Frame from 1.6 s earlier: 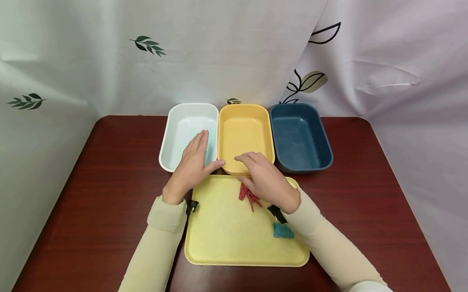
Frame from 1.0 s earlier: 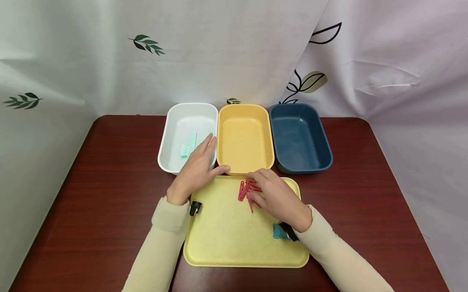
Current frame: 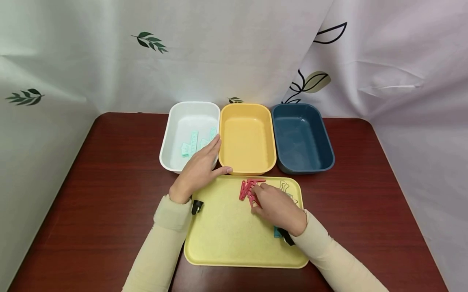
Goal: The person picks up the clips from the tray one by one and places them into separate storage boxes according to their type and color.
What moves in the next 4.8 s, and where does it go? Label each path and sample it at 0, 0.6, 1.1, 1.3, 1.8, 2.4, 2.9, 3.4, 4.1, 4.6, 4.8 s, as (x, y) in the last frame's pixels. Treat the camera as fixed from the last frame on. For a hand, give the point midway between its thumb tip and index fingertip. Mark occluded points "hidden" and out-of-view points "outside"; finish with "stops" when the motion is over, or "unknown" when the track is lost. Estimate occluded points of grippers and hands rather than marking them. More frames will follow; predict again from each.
pink clothespin: (252, 199) (251, 199) (254, 201) (254, 200) (254, 194) (255, 187) (255, 177) (252, 169) (251, 162) (250, 158) (249, 157)
right hand: (250, 206) (250, 207) (252, 202) (251, 200) (251, 197) (254, 189) (254, 180) (252, 171) (250, 163) (249, 160) (249, 158)

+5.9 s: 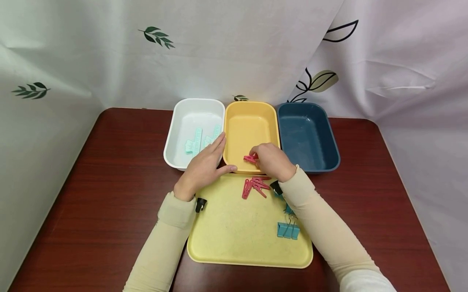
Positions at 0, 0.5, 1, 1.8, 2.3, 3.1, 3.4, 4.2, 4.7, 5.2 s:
right hand: (251, 160) (250, 162) (251, 163) (249, 158) (254, 159) (255, 167) (249, 174) (241, 188) stops

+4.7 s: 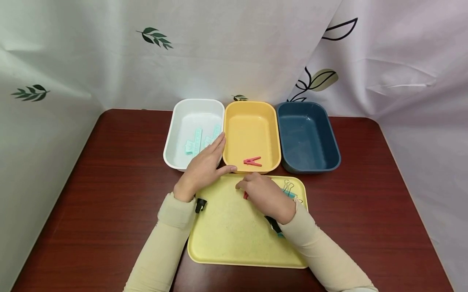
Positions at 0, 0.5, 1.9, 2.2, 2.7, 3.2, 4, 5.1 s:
pink clothespin: (246, 195) (244, 194) (243, 195) (241, 196) (239, 195) (239, 192) (240, 188) (246, 172)
right hand: (239, 192) (239, 192) (245, 191) (242, 193) (240, 192) (240, 190) (241, 187) (246, 175)

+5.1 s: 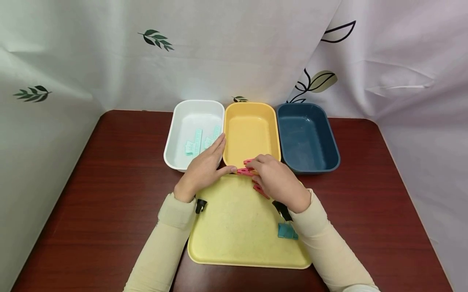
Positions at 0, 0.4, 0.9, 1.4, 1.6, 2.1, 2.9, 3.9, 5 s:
pink clothespin: (246, 172) (248, 165) (249, 159) (250, 154) (250, 151) (251, 145) (250, 141) (248, 147) (247, 151)
right hand: (246, 175) (247, 169) (248, 161) (249, 156) (250, 153) (250, 147) (249, 142) (249, 149) (250, 151)

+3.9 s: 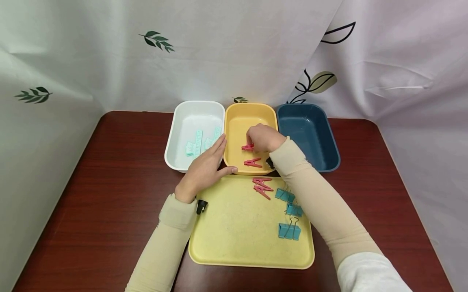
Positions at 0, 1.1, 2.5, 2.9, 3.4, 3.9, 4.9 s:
right hand: (249, 150) (250, 151) (257, 158) (259, 170) (263, 185) (264, 193) (260, 195)

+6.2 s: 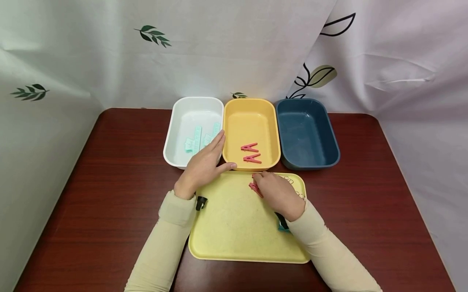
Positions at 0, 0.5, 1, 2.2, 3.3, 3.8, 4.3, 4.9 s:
pink clothespin: (255, 188) (254, 187) (253, 185) (252, 164) (254, 148) (255, 142) (254, 137) (252, 131)
right hand: (253, 185) (255, 186) (252, 188) (252, 172) (254, 152) (255, 146) (253, 140) (251, 133)

